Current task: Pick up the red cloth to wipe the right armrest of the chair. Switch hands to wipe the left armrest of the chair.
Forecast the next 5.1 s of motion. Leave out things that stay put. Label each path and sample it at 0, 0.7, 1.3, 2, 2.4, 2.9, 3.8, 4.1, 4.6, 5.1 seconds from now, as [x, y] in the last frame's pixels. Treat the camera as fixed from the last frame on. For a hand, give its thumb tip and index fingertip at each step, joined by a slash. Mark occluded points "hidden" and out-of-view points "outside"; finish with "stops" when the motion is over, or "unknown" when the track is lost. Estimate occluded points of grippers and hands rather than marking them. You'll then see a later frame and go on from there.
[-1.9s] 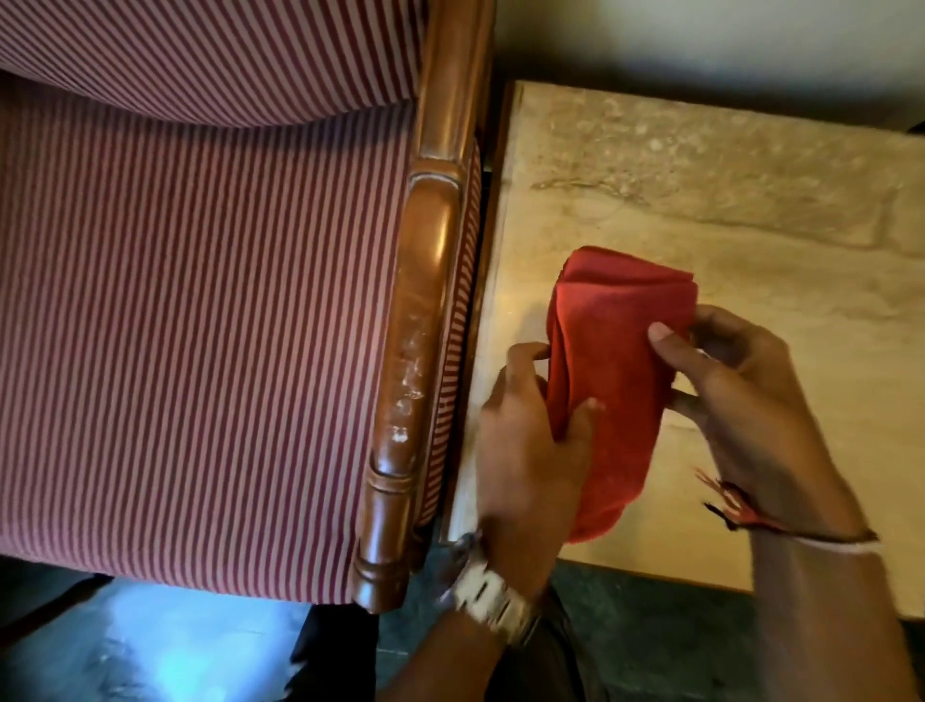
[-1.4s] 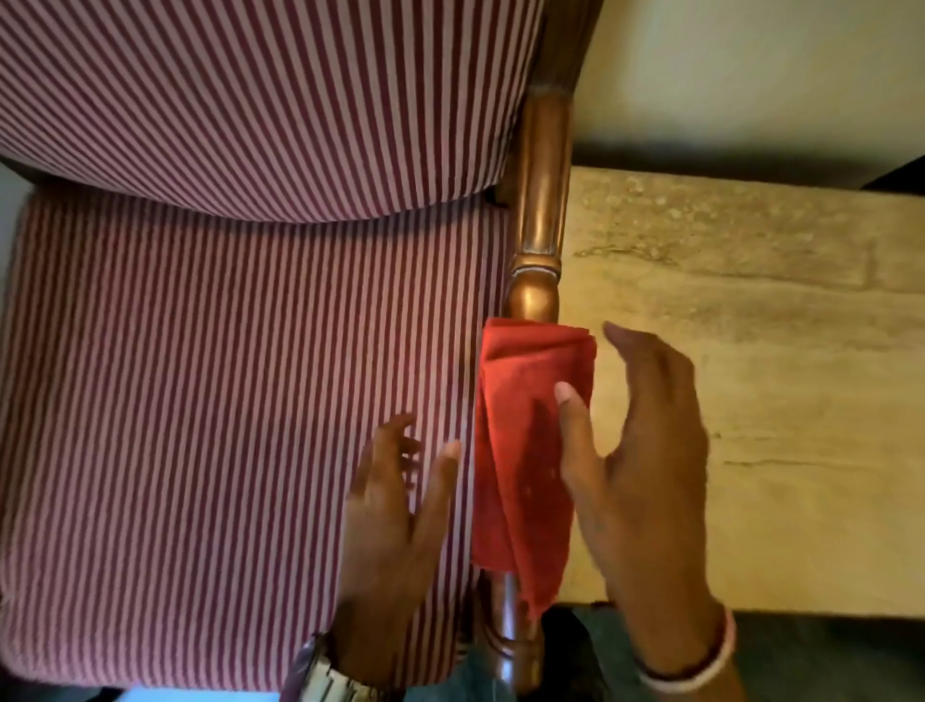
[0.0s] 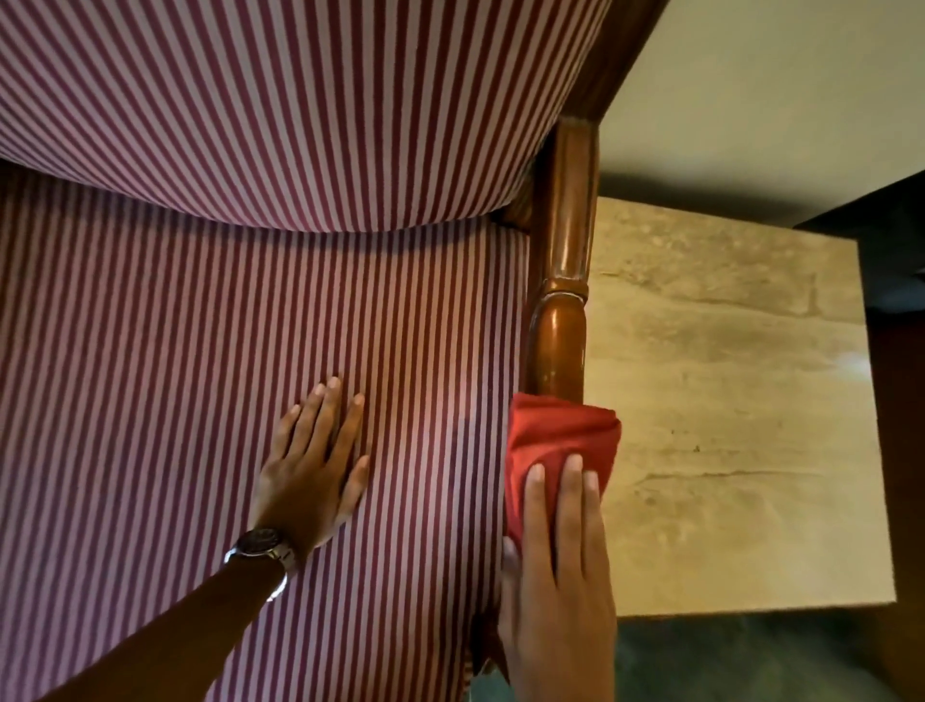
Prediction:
red cloth: [558, 499] [558, 394] [568, 287] [557, 477] [438, 464] outside outside outside outside outside
left hand: [358, 450]/[343, 394] [360, 452]/[346, 392] [361, 451]/[346, 393] [515, 458]/[531, 449] [398, 455]/[391, 428] outside outside outside outside outside
right hand: [504, 543]/[537, 466] [509, 439]/[540, 358] [524, 336]/[554, 250] [598, 434]/[618, 400] [464, 446]/[467, 395] outside [149, 420]/[181, 357] [146, 416]/[184, 357] stops

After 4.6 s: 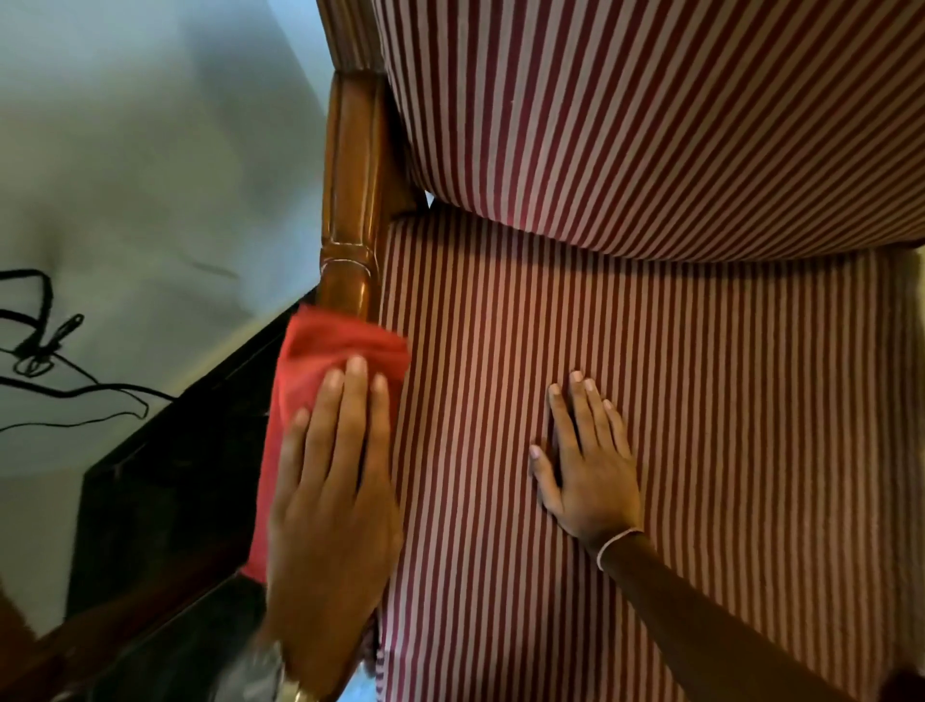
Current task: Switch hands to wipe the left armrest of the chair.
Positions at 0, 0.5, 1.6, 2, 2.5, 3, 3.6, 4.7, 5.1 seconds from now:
red cloth: [327, 446] [332, 398] [334, 397] [323, 481] [335, 411] [335, 393] [328, 473] [322, 525] [333, 258]
left hand: [383, 459]/[366, 380] [390, 421]/[370, 337] [381, 399]/[367, 322] [381, 484]/[353, 409] [380, 414]/[357, 337] [380, 397]/[354, 323] [375, 480]/[353, 407] [369, 561]/[343, 491] [375, 291]/[362, 202]

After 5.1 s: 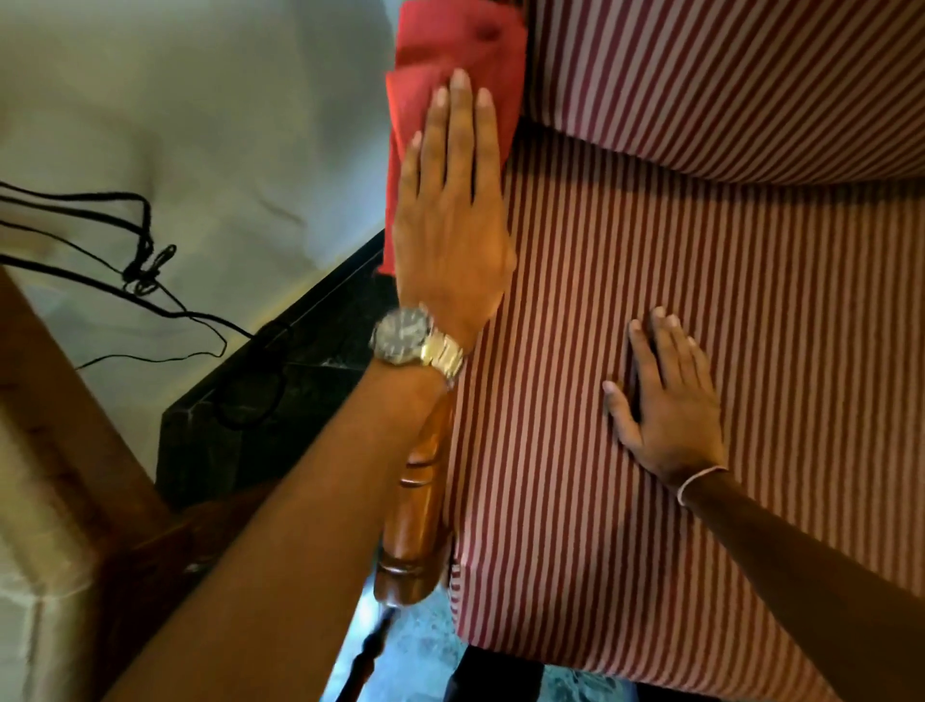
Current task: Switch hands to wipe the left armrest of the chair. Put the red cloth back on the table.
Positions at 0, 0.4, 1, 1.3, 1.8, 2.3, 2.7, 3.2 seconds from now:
red cloth: [451, 138] [449, 298] [544, 312] outside outside outside outside outside
left hand: [475, 190]/[466, 95] [461, 299]/[429, 238] [508, 307]/[495, 285] [890, 405]/[867, 393] outside outside outside outside
right hand: [613, 382]/[644, 326] [569, 335]/[557, 311] [564, 288]/[560, 256] outside outside outside outside outside

